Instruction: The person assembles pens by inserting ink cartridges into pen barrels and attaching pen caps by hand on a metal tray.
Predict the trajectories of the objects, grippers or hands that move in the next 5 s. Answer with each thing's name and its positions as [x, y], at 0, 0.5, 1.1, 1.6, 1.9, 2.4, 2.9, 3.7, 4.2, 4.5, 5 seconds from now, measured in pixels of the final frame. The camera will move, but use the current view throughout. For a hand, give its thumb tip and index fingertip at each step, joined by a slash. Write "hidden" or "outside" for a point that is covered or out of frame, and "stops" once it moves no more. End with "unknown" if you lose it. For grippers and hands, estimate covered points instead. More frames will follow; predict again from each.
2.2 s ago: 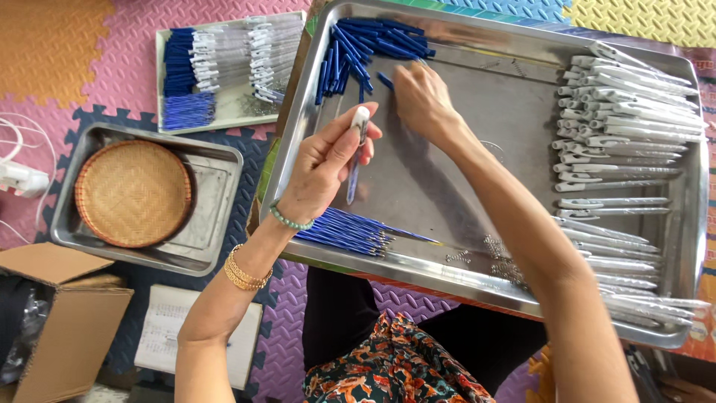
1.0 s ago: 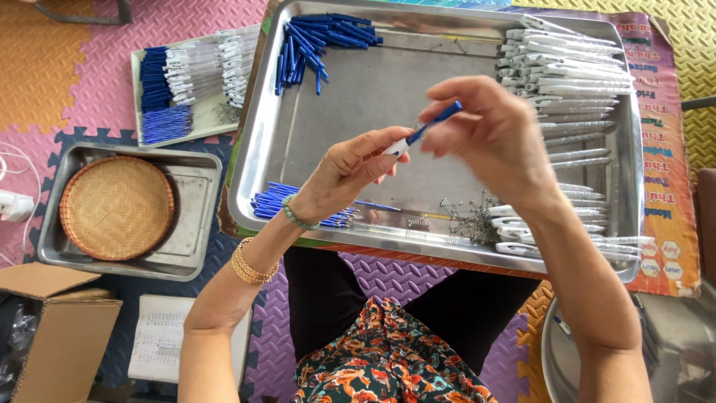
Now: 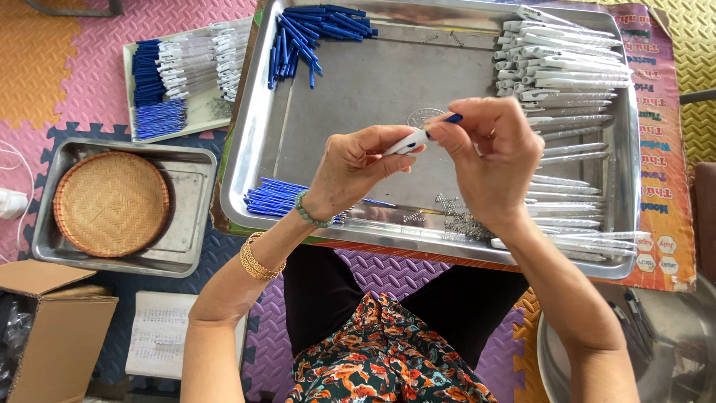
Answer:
white and clear pen barrel: [401, 147] [451, 151] [665, 344] [604, 356] [604, 356] hidden hidden hidden hidden hidden hidden
blue pen plunger cap: [446, 122] [484, 127] hidden hidden hidden hidden hidden hidden hidden hidden hidden
blue pen plunger cap: hidden hidden hidden [320, 81] [343, 118] hidden hidden hidden hidden [342, 147] [342, 147]
blue pen plunger cap: hidden hidden hidden hidden [298, 82] [314, 90] stops
thin blue ink cartridge: [367, 201] [367, 201] [367, 201] [367, 201] [367, 201] [355, 202] [378, 160] [376, 148] [382, 150] [389, 148] [377, 137]
white and clear pen barrel: hidden hidden [533, 175] [533, 175] [533, 175] [533, 175] [533, 175] [533, 175] [533, 175] [533, 175] [504, 177]
left hand: [410, 164]/[417, 134] [457, 157]/[471, 131] [341, 82]/[344, 62] [317, 80]/[317, 76] [343, 123]/[343, 116] [375, 175]/[377, 157] [378, 157]/[381, 149] [374, 142]/[377, 135] [380, 147]/[385, 141] [394, 151]/[408, 144] [373, 132]/[386, 119]
right hand: [432, 122]/[458, 111] [472, 171]/[468, 146] [633, 333]/[613, 341] outside [516, 166]/[515, 156] [381, 211]/[380, 201] [403, 200]/[410, 188] [424, 196]/[428, 191] [417, 190]/[419, 186] [413, 190]/[421, 176] [497, 186]/[508, 175]

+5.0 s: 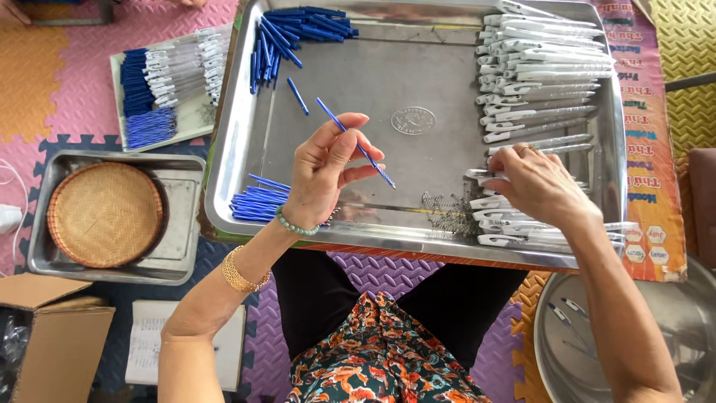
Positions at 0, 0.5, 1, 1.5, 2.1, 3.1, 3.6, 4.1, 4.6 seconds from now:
blue pen plunger cap: [322, 153] [322, 153] [322, 153] [322, 153] [379, 99] [403, 125] [406, 136] [410, 138] [413, 135]
thin blue ink cartridge: [356, 142] [347, 119] [349, 128] [310, 157] hidden hidden hidden hidden hidden
small metal spring: [388, 180] [389, 157] [376, 156] hidden hidden hidden hidden hidden hidden
white and clear pen barrel: [492, 175] [480, 176] [404, 177] [302, 131] [335, 138] [376, 170] [381, 170] [387, 172] [388, 172]
left hand: [353, 137]/[366, 123] [340, 115]/[352, 92] [352, 128]/[366, 106] [315, 150]/[298, 103] [332, 157]/[341, 118] [372, 185]/[390, 144] [378, 186]/[394, 146] stops
right hand: [485, 185]/[497, 173] [455, 179]/[455, 162] [393, 179]/[392, 165] [355, 113]/[334, 106] [390, 111]/[392, 62] [414, 109]/[426, 91] [407, 128]/[425, 116] [403, 135]/[431, 126] [416, 117]/[434, 111]

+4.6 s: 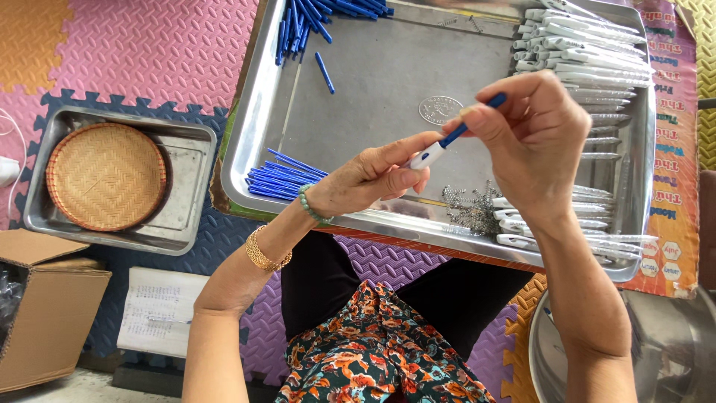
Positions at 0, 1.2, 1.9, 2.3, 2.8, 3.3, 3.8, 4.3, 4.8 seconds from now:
blue pen plunger cap: [471, 121] [473, 123] [487, 138] [491, 144] [511, 135] [508, 146] [509, 146] [513, 153] [500, 156]
white and clear pen barrel: [421, 160] [428, 155] [446, 153] [452, 157] [433, 161] [434, 173] [439, 180] [432, 171] [430, 173]
left hand: [410, 177]/[435, 136] [415, 164]/[451, 141] [439, 174]/[464, 139] [447, 176]/[467, 145] [431, 177]/[451, 146] [441, 184]/[461, 162] [437, 191]/[466, 168] [437, 182]/[464, 157] [437, 184]/[462, 157]
right hand: [465, 104]/[483, 101] [455, 108]/[485, 123] [495, 143]/[460, 119] [499, 129]/[485, 141] [558, 105]/[537, 115] [557, 115]/[548, 128] [527, 137]/[518, 136] [534, 140]/[528, 145] [517, 142]/[517, 146]

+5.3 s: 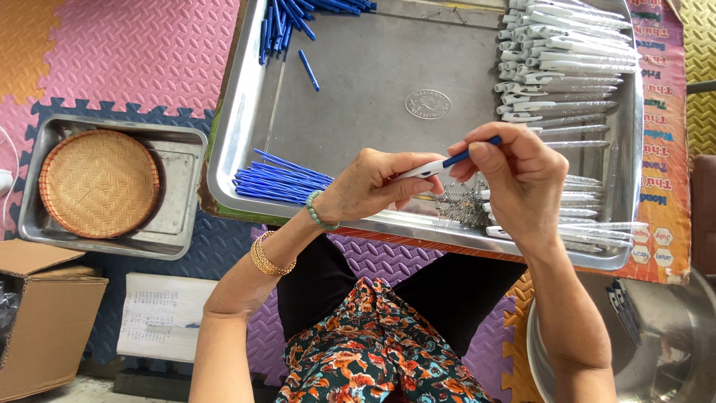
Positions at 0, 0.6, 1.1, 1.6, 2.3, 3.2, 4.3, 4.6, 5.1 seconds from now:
blue pen plunger cap: [471, 151] [464, 154] [480, 167] [495, 179] [509, 150] [526, 172] [532, 188] hidden hidden
white and clear pen barrel: [418, 171] [428, 167] [453, 173] [464, 187] [473, 165] [492, 182] [495, 203] [679, 302] hidden
left hand: [427, 189]/[444, 160] [437, 182]/[456, 155] [459, 187]/[476, 155] [455, 196]/[479, 174] [464, 177]/[481, 157] [481, 187]/[501, 177] [480, 210]/[500, 205] [488, 252]/[512, 218] [313, 102]/[312, 86]
right hand: [476, 141]/[469, 141] [482, 145]/[477, 136] [487, 166]/[488, 154] [498, 171]/[499, 171] [504, 151]/[518, 134] [534, 171]/[541, 161] [514, 211]/[500, 184] outside/[700, 314] [602, 319]/[611, 326]

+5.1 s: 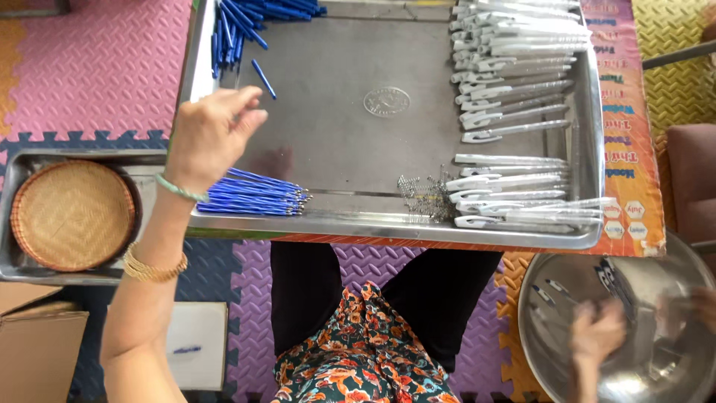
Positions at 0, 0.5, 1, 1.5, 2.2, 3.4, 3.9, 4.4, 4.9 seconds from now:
thin blue ink cartridge: hidden hidden hidden [272, 189] [343, 185] [348, 136] [336, 108] [311, 100] [305, 106]
small metal spring: hidden hidden hidden hidden [373, 192] [387, 167] [383, 137] [368, 132] [353, 141]
white and clear pen barrel: [509, 160] [509, 160] [509, 160] [509, 160] [509, 160] [480, 161] [451, 156] [404, 162] [386, 163]
left hand: [265, 114]/[263, 98] [328, 100]/[331, 83] [259, 76]/[261, 63] [274, 184]/[267, 182] [341, 181]/[333, 178] [362, 142]/[376, 131] [346, 110]/[360, 97] [323, 100]/[337, 84] [319, 110]/[337, 92]
right hand: [591, 302]/[600, 307] [467, 172]/[463, 154] [407, 193]/[400, 181] [419, 179]/[414, 171] [375, 194]/[373, 187] [469, 162]/[472, 148] [447, 165]/[444, 141] [406, 165]/[404, 149] [386, 164]/[378, 152]

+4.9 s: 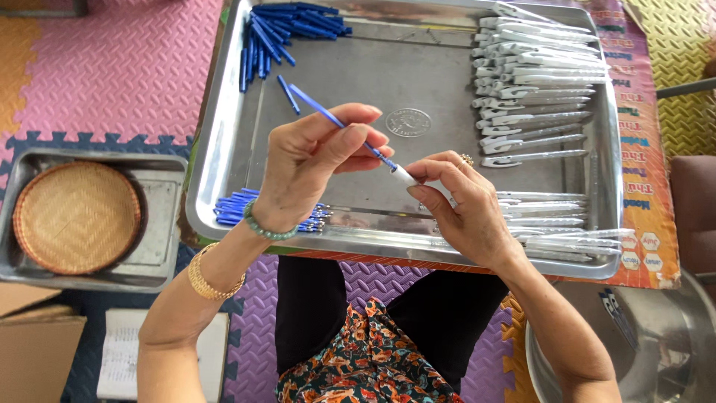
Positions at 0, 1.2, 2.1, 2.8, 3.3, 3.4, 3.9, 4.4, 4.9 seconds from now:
blue pen plunger cap: [288, 94] [312, 105] [340, 120] [422, 118] [426, 123] [427, 124] [436, 129] [435, 139] [432, 145]
thin blue ink cartridge: [345, 128] [260, 177] hidden hidden hidden hidden hidden hidden hidden
white and clear pen barrel: [415, 186] [245, 138] [282, 136] [388, 168] [386, 177] [387, 178] [392, 178] [396, 180] [397, 181]
left hand: [360, 133]/[376, 115] [240, 122]/[258, 99] [294, 143]/[290, 99] [382, 180]/[403, 139] [384, 182]/[408, 142] [385, 185]/[408, 142] [388, 183]/[412, 145] [391, 185]/[416, 149] [390, 185]/[417, 150]
right hand: [415, 186]/[408, 174] [317, 111]/[329, 102] [354, 122]/[349, 102] [429, 107]/[448, 92] [439, 114]/[437, 86] [441, 112]/[439, 87] [443, 116]/[450, 100] [434, 134]/[438, 117] [418, 145]/[435, 133]

